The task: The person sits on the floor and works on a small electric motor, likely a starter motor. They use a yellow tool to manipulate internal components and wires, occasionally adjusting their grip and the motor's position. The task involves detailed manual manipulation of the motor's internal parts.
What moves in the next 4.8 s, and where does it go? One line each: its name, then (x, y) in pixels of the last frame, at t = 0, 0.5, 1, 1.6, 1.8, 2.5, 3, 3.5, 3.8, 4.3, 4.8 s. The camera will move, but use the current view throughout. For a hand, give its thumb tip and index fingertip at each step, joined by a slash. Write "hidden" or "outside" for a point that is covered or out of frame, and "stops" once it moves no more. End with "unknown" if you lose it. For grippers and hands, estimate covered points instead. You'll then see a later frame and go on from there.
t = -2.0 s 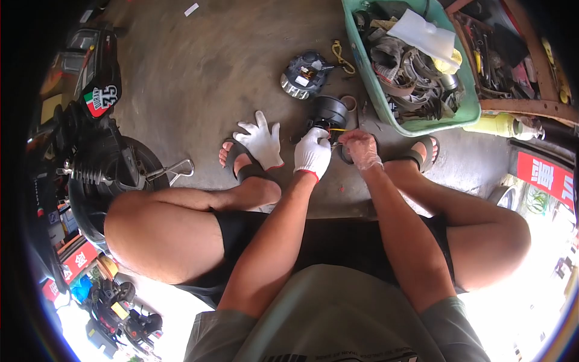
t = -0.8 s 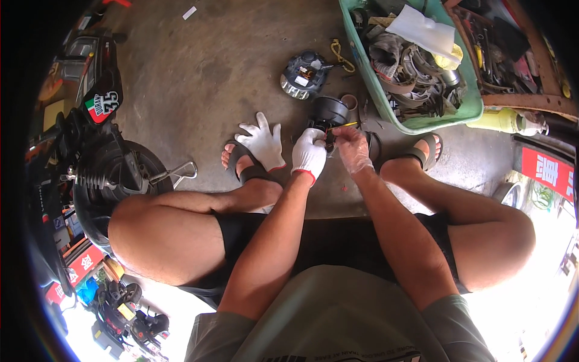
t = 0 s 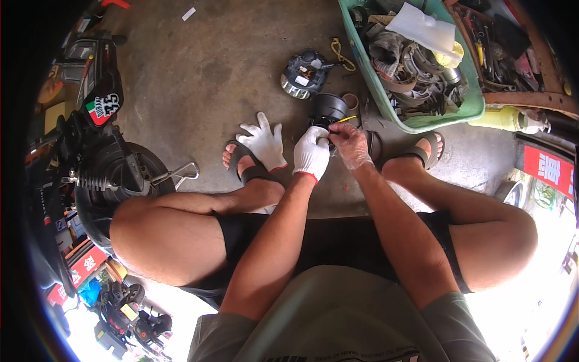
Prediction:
white work glove with red cuff: (312, 152) (311, 152) (310, 152) (305, 148) (304, 148) (306, 148) (307, 147) (306, 145) (300, 139) (353, 150) (363, 152)
left hand: (323, 138)/(324, 133) (323, 138)/(323, 133) (324, 139)/(324, 135) (319, 139)/(318, 131) (318, 140)/(319, 133) (322, 140)/(324, 134) (322, 138)/(323, 132) (322, 132)/(325, 135) (307, 115)/(314, 121) (358, 116)/(368, 118) (368, 125)/(374, 129)
right hand: (332, 136)/(331, 129) (332, 138)/(331, 131) (332, 138)/(330, 133) (331, 141)/(328, 136) (333, 141)/(327, 136) (332, 135)/(330, 136) (342, 132)/(339, 127) (349, 131)/(345, 131) (366, 122)/(364, 127) (365, 122)/(365, 124) (370, 136)/(370, 135)

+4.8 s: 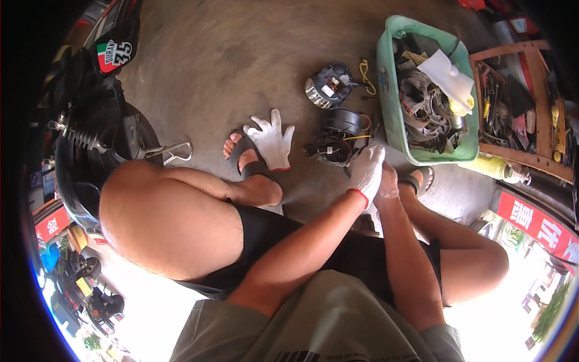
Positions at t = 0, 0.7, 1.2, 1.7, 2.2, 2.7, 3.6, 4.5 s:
white work glove with red cuff: (367, 172) (367, 138) (362, 131) (363, 136) (337, 125) (357, 131) (362, 118) (358, 113)
left hand: (379, 148)/(381, 153) (374, 102)/(398, 103) (367, 93)/(387, 99) (374, 101)/(387, 103) (341, 97)/(355, 98) (365, 107)/(378, 116) (366, 120)/(364, 101) (362, 114)/(351, 90)
right hand: (375, 158)/(374, 157) (406, 112)/(403, 117) (401, 101)/(397, 103) (391, 108)/(393, 109) (340, 152)/(347, 145) (365, 134)/(364, 122) (381, 110)/(378, 106) (382, 113)/(381, 114)

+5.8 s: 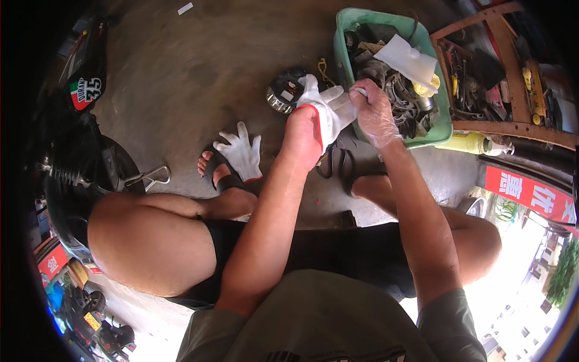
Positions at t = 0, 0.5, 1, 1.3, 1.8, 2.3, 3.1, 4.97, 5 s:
white work glove with red cuff: (326, 110) (318, 105) (326, 109) (331, 112) (319, 111) (315, 107) (313, 100) (251, 143) (247, 147)
left hand: (323, 105)/(316, 78) (298, 81)/(329, 86) (309, 85)/(337, 87) (317, 94)/(337, 86) (318, 114)/(312, 82) (315, 115)/(312, 93) (312, 85)/(330, 88) (231, 124)/(224, 117) (229, 128)/(220, 120)
right hand: (353, 93)/(353, 90) (338, 97)/(338, 92) (353, 95)/(355, 90) (361, 89)/(364, 85) (345, 101)/(344, 98) (343, 106)/(342, 102) (338, 106)/(336, 106) (319, 114)/(317, 105) (324, 114)/(323, 105)

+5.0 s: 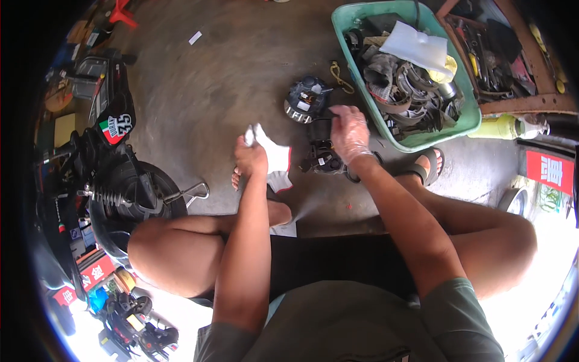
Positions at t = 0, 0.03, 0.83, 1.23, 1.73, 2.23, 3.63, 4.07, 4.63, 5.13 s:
roll of black electrical tape: hidden hidden (350, 115) (344, 108) (332, 117) (338, 122) (353, 132) (352, 132) (350, 138) (349, 137)
left hand: (252, 142)/(245, 137) (251, 146)/(242, 140) (297, 132)/(293, 121) (319, 122)/(312, 113) (325, 117)/(327, 113) (322, 118)/(324, 107) (348, 143)/(345, 130) (346, 140)/(344, 130) (340, 133)/(339, 133) (338, 130)/(339, 128)
right hand: (332, 121)/(328, 112) (338, 119)/(334, 111) (358, 128)/(354, 119) (356, 120)/(345, 112) (336, 130)/(340, 115) (342, 130)/(343, 119) (352, 126)/(347, 121) (352, 127)/(346, 122) (350, 134)/(344, 130) (348, 132)/(346, 135)

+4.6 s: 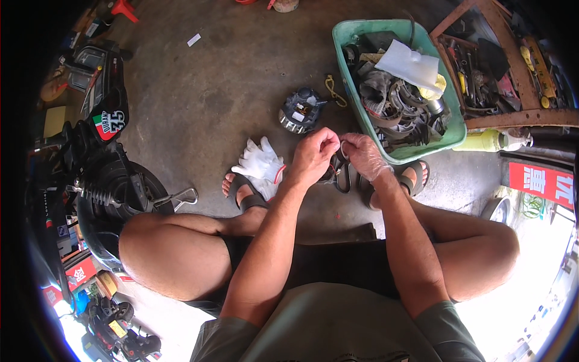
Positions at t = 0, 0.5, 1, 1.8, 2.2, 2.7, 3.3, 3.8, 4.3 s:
black motor housing with wires: (331, 168) (331, 168) (331, 168) (331, 168) (331, 168) (319, 153) stops
roll of black electrical tape: (345, 148) (343, 148) (335, 144) (339, 156) (349, 157) (347, 163) (340, 169) hidden hidden
left hand: (336, 144)/(335, 144) (334, 141)/(334, 138) (325, 138)/(322, 139) (333, 149)/(329, 148) (322, 169)/(318, 162) (324, 173)/(324, 169) (329, 172)/(328, 172) stops
right hand: (344, 145)/(339, 141) (343, 143)/(340, 146) (343, 140)/(341, 135) (343, 154)/(341, 149) (352, 162)/(350, 159) (339, 168)/(349, 159) (336, 171)/(341, 166) (338, 170)/(339, 170) (335, 172)/(335, 173)

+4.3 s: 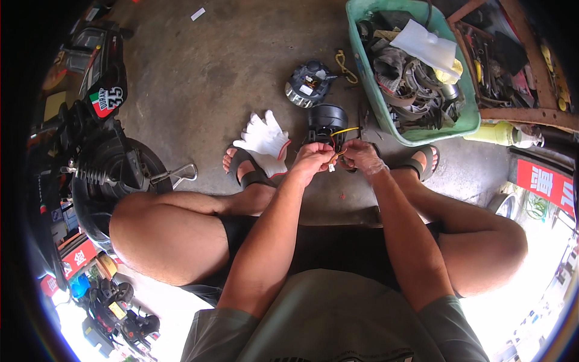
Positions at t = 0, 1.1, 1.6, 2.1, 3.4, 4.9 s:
left hand: (333, 151)/(333, 151) (335, 154)/(334, 152) (332, 152)/(331, 147) (330, 151)/(330, 145) (331, 146)/(328, 147) (324, 146)/(321, 147)
right hand: (343, 150)/(342, 151) (338, 150)/(337, 150) (338, 150)/(337, 150) (339, 149)/(337, 149) (339, 148)/(340, 146) (333, 157)/(335, 150)

